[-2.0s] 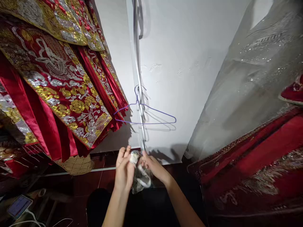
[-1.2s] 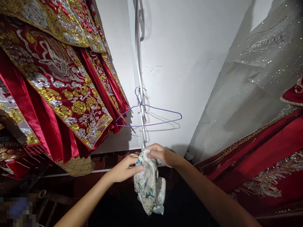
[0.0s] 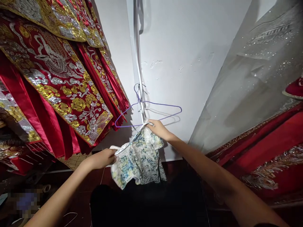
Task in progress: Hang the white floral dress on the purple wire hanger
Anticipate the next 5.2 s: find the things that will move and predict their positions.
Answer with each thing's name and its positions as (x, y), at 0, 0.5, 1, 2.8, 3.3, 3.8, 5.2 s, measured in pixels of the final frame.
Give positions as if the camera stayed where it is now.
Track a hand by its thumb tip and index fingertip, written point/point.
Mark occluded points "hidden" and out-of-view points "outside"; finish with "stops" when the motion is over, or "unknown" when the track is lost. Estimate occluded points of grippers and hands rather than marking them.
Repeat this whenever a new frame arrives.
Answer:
white floral dress: (140, 159) (141, 153) (148, 144) (153, 132) (136, 186) (146, 143) (156, 142)
purple wire hanger: (145, 112) (148, 112) (145, 109) (139, 101) (129, 135) (157, 109) (148, 106)
left hand: (119, 156)/(116, 160) (117, 124)/(120, 116) (117, 120)/(119, 118) (126, 110)/(123, 113) (140, 119)/(146, 130) unknown
right hand: (147, 125)/(146, 127) (152, 129)/(149, 126) (166, 117)/(164, 113) (194, 104)/(175, 106) (148, 144)/(150, 124) (172, 123)/(176, 107) (148, 123)/(148, 129)

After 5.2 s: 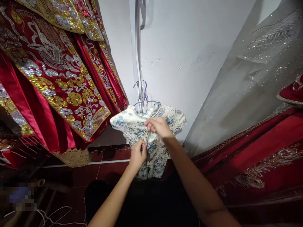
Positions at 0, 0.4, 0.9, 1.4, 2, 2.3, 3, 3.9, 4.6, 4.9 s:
white floral dress: (152, 140) (148, 142) (138, 139) (139, 141) (146, 139) (136, 133) (151, 161) (141, 149) (141, 145) (147, 146)
purple wire hanger: (146, 104) (146, 104) (146, 104) (146, 104) (146, 104) (146, 104) (146, 104) (146, 104) (152, 114) (150, 112)
left hand: (146, 145)/(147, 149) (142, 113)/(144, 112) (135, 112)/(136, 115) (139, 115)/(140, 119) (146, 115)/(144, 121) (98, 115)/(101, 118) (152, 134)/(152, 139) (115, 141)/(119, 141) (121, 117)/(127, 111) (122, 113)/(128, 110)
right hand: (145, 121)/(145, 127) (146, 112)/(145, 119) (142, 115)/(140, 119) (142, 115)/(142, 120) (146, 117)/(144, 121) (143, 134)/(144, 139) (162, 140)/(149, 145) (161, 125)/(165, 128) (158, 131)/(159, 135) (178, 127)/(184, 113)

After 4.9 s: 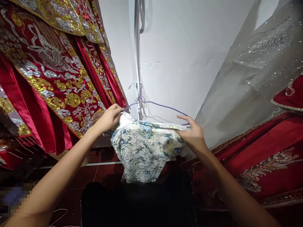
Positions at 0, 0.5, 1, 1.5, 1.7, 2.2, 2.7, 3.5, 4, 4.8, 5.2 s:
white floral dress: (144, 148) (149, 143) (145, 143) (149, 149) (127, 180) (134, 148) (147, 147) (142, 135) (142, 141) (147, 142) (145, 141)
purple wire hanger: (148, 113) (145, 108) (141, 107) (134, 110) (129, 133) (125, 118) (140, 111) stops
left hand: (120, 114)/(126, 112) (119, 109)/(119, 107) (121, 109)/(119, 114) (132, 110)/(138, 114) (134, 132)/(137, 135) (112, 108)/(110, 103) (142, 146)/(144, 142) (147, 148)/(145, 144) (140, 119)/(131, 116) (143, 117)/(134, 119) (138, 120)/(130, 122)
right hand: (176, 129)/(181, 116) (176, 124)/(170, 126) (175, 118)/(171, 124) (174, 146)/(168, 146) (156, 159)/(147, 152) (161, 113)/(161, 118) (178, 112)/(176, 118) (149, 151)/(147, 147) (147, 155)/(148, 158) (144, 114)/(142, 117) (138, 118)/(141, 123)

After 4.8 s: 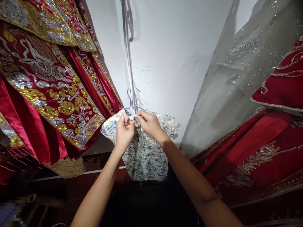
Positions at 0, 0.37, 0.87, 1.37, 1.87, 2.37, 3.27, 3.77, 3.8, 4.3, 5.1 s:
white floral dress: (143, 145) (141, 144) (151, 142) (146, 151) (136, 171) (147, 160) (139, 149) (146, 149) (146, 149) (144, 145) (141, 139)
purple wire hanger: (133, 109) (133, 109) (133, 109) (133, 109) (133, 109) (133, 109) (142, 119) (141, 115) (141, 115) (136, 110) (128, 100)
left hand: (137, 120)/(129, 122) (133, 124)/(125, 126) (141, 145)/(140, 139) (114, 127)/(111, 126) (134, 159)/(131, 159) (138, 163)/(139, 165) (115, 128)/(119, 123) (113, 124)/(117, 122) (114, 124)/(117, 122) unknown
right hand: (139, 118)/(137, 120) (133, 121)/(136, 126) (192, 107)/(190, 115) unknown

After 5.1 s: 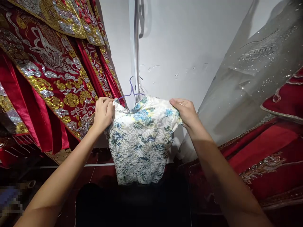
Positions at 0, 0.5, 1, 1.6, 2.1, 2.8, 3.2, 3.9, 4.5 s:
white floral dress: (142, 137) (122, 167) (128, 159) (140, 146) (138, 139) (131, 142) (139, 138) (141, 143) (140, 140)
purple wire hanger: (133, 98) (111, 116) (121, 136) (137, 116) stops
left hand: (112, 104)/(115, 103) (118, 121)/(123, 124) (114, 126)/(115, 125) (130, 136)/(127, 142) (132, 154)/(131, 159) (129, 154)/(132, 154) (136, 166)/(137, 162) (141, 169)/(136, 171) (138, 162)/(138, 161)
right hand: (169, 103)/(169, 107) (143, 145)/(136, 138) (158, 136)/(156, 143) (167, 119)/(163, 125) (140, 158)/(141, 159) (134, 162)/(136, 165) (134, 165)/(136, 169) (144, 148)/(145, 156) (150, 117)/(148, 124)

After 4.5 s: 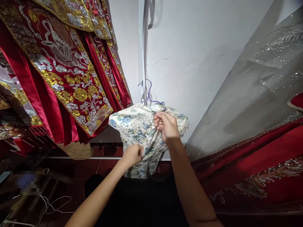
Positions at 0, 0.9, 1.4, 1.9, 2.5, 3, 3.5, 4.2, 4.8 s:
white floral dress: (146, 136) (146, 132) (152, 134) (149, 137) (156, 162) (160, 165) (142, 146) (139, 144) (158, 138)
purple wire hanger: (150, 103) (150, 103) (150, 103) (150, 103) (150, 103) (150, 103) (150, 103) (156, 112) (148, 104)
left hand: (143, 157)/(143, 156) (112, 126)/(115, 127) (108, 118)/(111, 120) (125, 137)/(127, 132) (159, 152)/(162, 153) (148, 166)/(150, 161) (126, 145)/(121, 147) (126, 114)/(132, 109) (120, 106)/(118, 110)
right hand: (158, 113)/(155, 119) (149, 150)/(150, 158) (148, 153)/(148, 162) (147, 151)/(148, 160) (163, 142)/(147, 142) (159, 153)/(161, 156) (151, 114)/(149, 117) (160, 130)/(157, 126) (185, 113)/(181, 116)

